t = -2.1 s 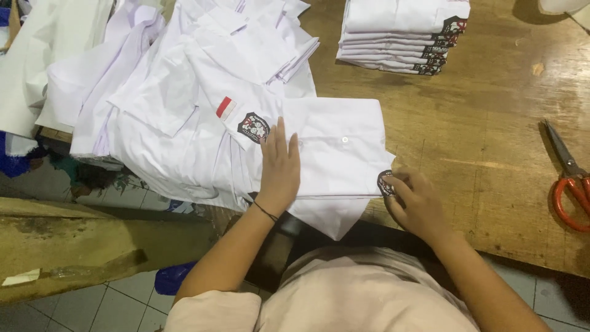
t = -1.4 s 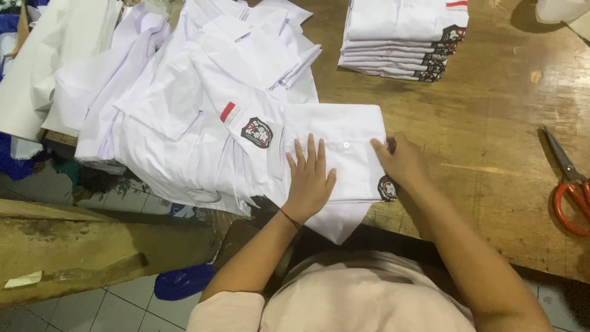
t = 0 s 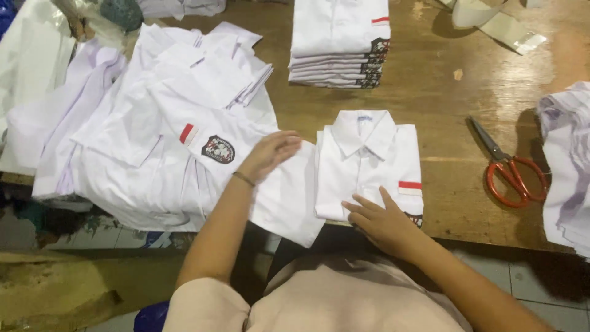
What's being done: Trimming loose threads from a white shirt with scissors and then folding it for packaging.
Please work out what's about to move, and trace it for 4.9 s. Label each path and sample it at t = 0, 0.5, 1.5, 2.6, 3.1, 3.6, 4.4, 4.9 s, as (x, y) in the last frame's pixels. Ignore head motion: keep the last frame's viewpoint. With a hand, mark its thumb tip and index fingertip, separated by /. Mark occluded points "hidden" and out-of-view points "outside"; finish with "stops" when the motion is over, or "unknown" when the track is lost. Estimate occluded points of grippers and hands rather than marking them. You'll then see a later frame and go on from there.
white shirt with badge: (368, 171) (368, 171) (367, 170) (368, 171) (368, 171) (366, 164) outside outside
left hand: (289, 138)/(297, 132) (327, 125)/(330, 127) (331, 123)/(326, 127) (362, 201)/(357, 171) (326, 178)/(310, 161) (316, 158)/(311, 140) outside (296, 8)/outside
right hand: (357, 227)/(353, 222) (359, 231)/(353, 220) (368, 232)/(356, 221) (407, 127)/(410, 126) (415, 166)/(421, 167) (414, 161)/(410, 153) outside outside

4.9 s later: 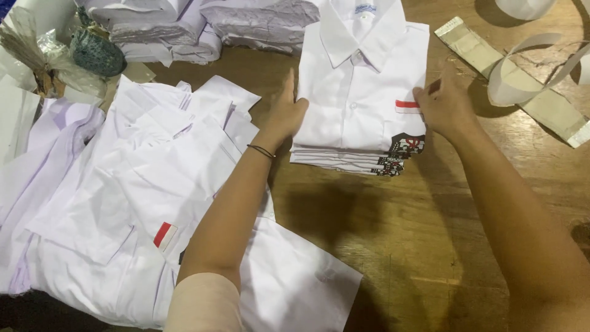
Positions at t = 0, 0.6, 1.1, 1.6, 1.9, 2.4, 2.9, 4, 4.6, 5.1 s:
white shirt with badge: (361, 81) (358, 83) (353, 94) stops
white shirt with badge: (194, 240) (194, 240) (194, 240) (212, 249) (187, 267) (270, 309) (326, 307) outside outside outside
left hand: (302, 98)/(291, 67) (354, 73)/(343, 45) (194, 163)/(189, 144) (116, 197)/(106, 187) (81, 209)/(68, 207) outside outside/(347, 315) outside outside unknown
right hand: (419, 86)/(428, 61) (349, 75)/(367, 51) (234, 183)/(233, 173) (186, 213)/(204, 199) (192, 212)/(199, 210) outside/(335, 329) outside outside outside unknown

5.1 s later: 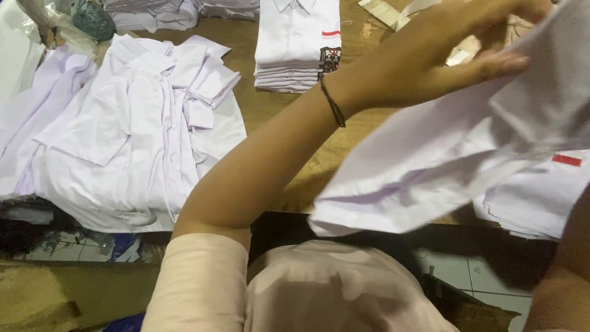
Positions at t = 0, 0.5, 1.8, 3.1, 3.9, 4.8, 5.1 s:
white shirt with badge: (461, 138) (432, 127) (338, 164) (333, 173) (340, 165) (348, 129) (332, 156)
left hand: (519, 65)/(546, 22) (456, 59)/(453, 24) (231, 124)/(241, 127) (259, 150)/(257, 154) (246, 147)/(252, 145) (196, 69)/(194, 80) (229, 100)/(223, 105)

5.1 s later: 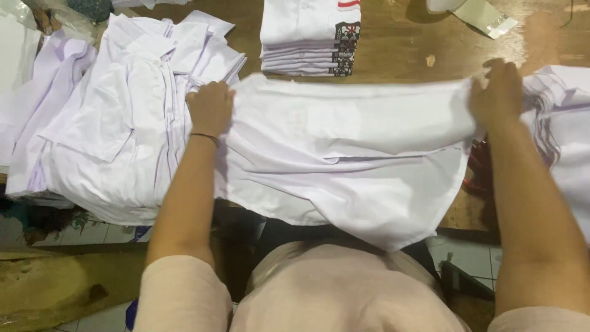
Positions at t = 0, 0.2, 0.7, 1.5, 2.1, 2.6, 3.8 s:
white shirt with badge: (346, 155) (343, 157) (340, 155) (332, 155) (332, 155) (334, 156) (337, 154)
left hand: (231, 91)/(225, 98) (270, 105)/(263, 86) (295, 156)/(267, 129) (286, 169)/(257, 149) (281, 173)/(260, 154) (282, 173)/(260, 154) (294, 143)/(278, 121)
right hand: (479, 79)/(485, 68) (407, 114)/(405, 99) (339, 123)/(341, 124) (282, 144)/(285, 147) (272, 158)/(274, 156) (337, 104)/(341, 106) (295, 121)/(301, 124)

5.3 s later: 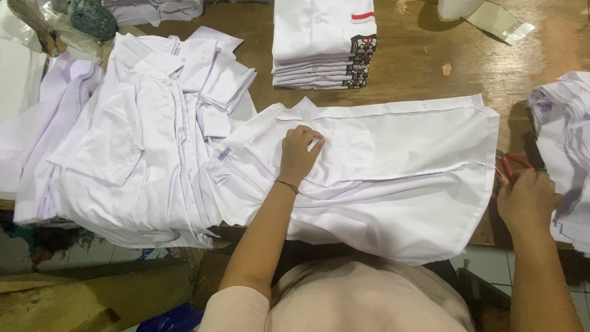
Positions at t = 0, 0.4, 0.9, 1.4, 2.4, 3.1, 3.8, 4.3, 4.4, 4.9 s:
red-handled scissors: (509, 166) (533, 159) (364, 155) (357, 162) (355, 155) (358, 152) (340, 154) (352, 150) (376, 128) (413, 62)
left hand: (322, 141)/(321, 139) (313, 136)/(316, 139) (316, 137)/(318, 140) (319, 142)/(319, 138) (309, 130)/(312, 129) (300, 124)/(301, 120) (301, 123)/(298, 116) (291, 119)/(289, 113) (294, 119)/(289, 116) (309, 125)/(305, 125)
right hand: (506, 184)/(522, 179) (534, 182)/(541, 176) (372, 152)/(377, 181) (372, 156)/(356, 184) (357, 169)/(376, 162) (365, 175)/(380, 157) (350, 173)/(362, 156) (359, 165)/(369, 152) (377, 137)/(387, 131) (418, 72)/(429, 66)

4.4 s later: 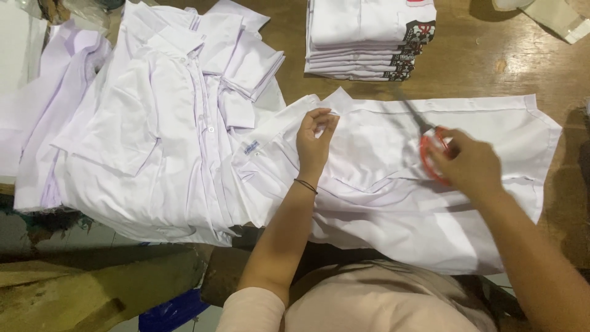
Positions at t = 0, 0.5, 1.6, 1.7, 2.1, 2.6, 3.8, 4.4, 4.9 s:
white shirt with badge: (392, 177) (398, 174) (408, 174) (408, 174) (413, 172) (409, 174) (408, 175) (397, 174) (399, 173)
red-handled scissors: (429, 134) (467, 57) (486, 63) stops
left hand: (336, 118)/(329, 113) (351, 125)/(345, 124) (409, 178)/(413, 173) (404, 175)/(408, 171) (402, 171)/(410, 169) (394, 167)/(398, 166) (460, 186)/(448, 155) (448, 182)/(451, 168) (472, 188)/(473, 179)
right hand: (428, 143)/(437, 136) (470, 69)/(483, 64) (505, 185)/(503, 179) (505, 181)/(504, 178) (507, 185)/(513, 171) (519, 182)/(522, 175) outside (527, 127)/(515, 127) (552, 140)/(559, 122)

